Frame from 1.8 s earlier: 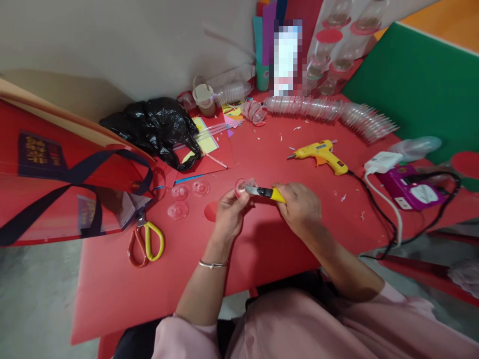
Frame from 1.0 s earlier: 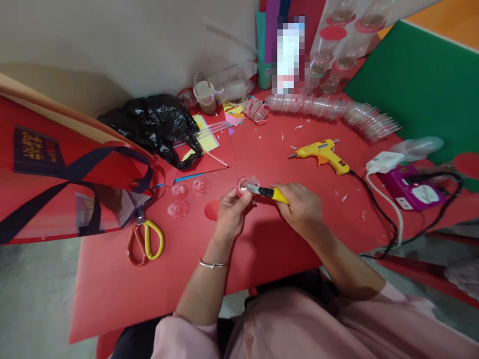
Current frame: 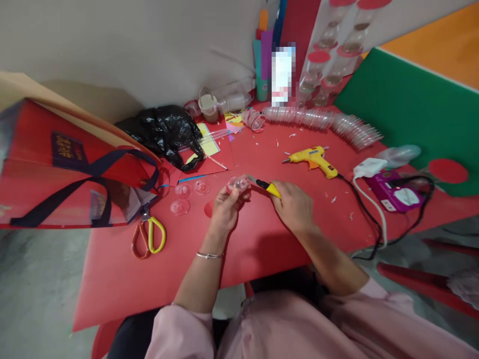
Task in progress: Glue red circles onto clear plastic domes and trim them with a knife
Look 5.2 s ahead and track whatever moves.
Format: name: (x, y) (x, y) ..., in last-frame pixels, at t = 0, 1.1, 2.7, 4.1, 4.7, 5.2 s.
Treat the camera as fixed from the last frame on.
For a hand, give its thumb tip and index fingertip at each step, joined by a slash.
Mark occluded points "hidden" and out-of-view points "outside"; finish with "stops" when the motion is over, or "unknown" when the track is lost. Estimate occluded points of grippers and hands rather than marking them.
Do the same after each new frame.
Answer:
yellow and black utility knife: (273, 189) (269, 187) (263, 195) hidden (280, 205) (276, 203)
clear plastic dome: (239, 185) (237, 200) (243, 194) (251, 187) stops
left hand: (240, 189)/(241, 183) (232, 193)/(234, 195) (237, 181)/(235, 186) (250, 186)/(246, 177) (255, 188)/(253, 181) (258, 192)/(255, 182)
right hand: (272, 191)/(272, 182) (279, 188)/(272, 188) (268, 193)/(267, 200) unknown

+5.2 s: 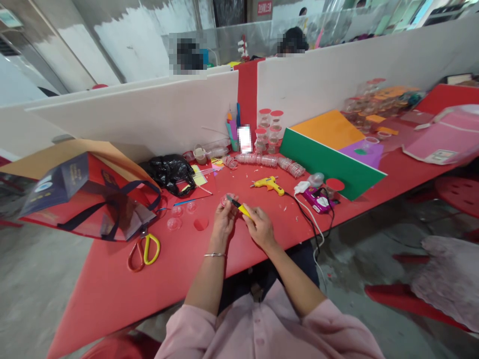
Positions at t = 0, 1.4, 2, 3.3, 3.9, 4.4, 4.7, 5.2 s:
left hand: (231, 202)/(229, 198) (228, 199)/(230, 200) (228, 199)/(231, 199) (217, 198)/(223, 200) (225, 199)/(231, 200) (223, 198)/(229, 204) (215, 197)/(227, 204) (219, 196)/(228, 206)

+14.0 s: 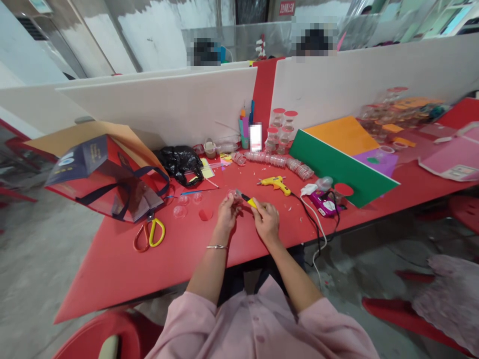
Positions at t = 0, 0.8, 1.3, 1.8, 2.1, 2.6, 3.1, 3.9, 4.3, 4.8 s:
yellow and black utility knife: (251, 202) (250, 204) (255, 200) (250, 203) (250, 204) (254, 203) (251, 204) (250, 206) (250, 207) (249, 193)
clear plastic dome: (235, 196) (234, 196) (232, 194) (234, 196) (234, 195) (236, 195) (235, 196) (229, 192) (227, 192) (224, 191)
left hand: (233, 193)/(236, 197) (231, 193)/(235, 195) (229, 192)/(232, 197) (231, 193)/(233, 196) (229, 191)/(234, 198) (231, 192)/(234, 198) (232, 193)/(234, 198) (228, 192)/(230, 189) (226, 192)/(227, 188) (219, 190)/(223, 193)
right hand: (254, 209)/(253, 199) (253, 210)/(251, 200) (257, 208)/(256, 198) (254, 210)/(252, 200) (254, 210)/(252, 199) (255, 209)/(255, 198) (254, 210)/(253, 200) (252, 212)/(250, 202) (252, 208)/(248, 202) (252, 198)/(247, 190)

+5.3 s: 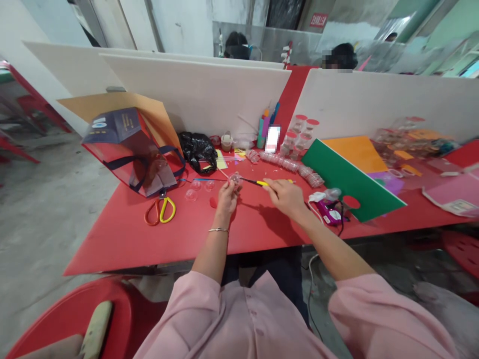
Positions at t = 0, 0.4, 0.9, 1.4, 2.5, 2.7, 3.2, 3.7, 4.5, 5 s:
yellow and black utility knife: (262, 183) (265, 202) (268, 187) (269, 208) (269, 190) (270, 193) (269, 191) (270, 194) stops
clear plastic dome: (236, 179) (238, 180) (240, 182) (240, 182) (241, 183) (242, 184) stops
right hand: (266, 187)/(264, 182) (264, 195)/(260, 198) (274, 192)/(264, 184) (264, 200)/(261, 205) (274, 197)/(269, 188) (274, 198)/(270, 188) (274, 197)/(270, 188) (275, 199)/(271, 188) (274, 201)/(270, 192) (275, 202)/(272, 192)

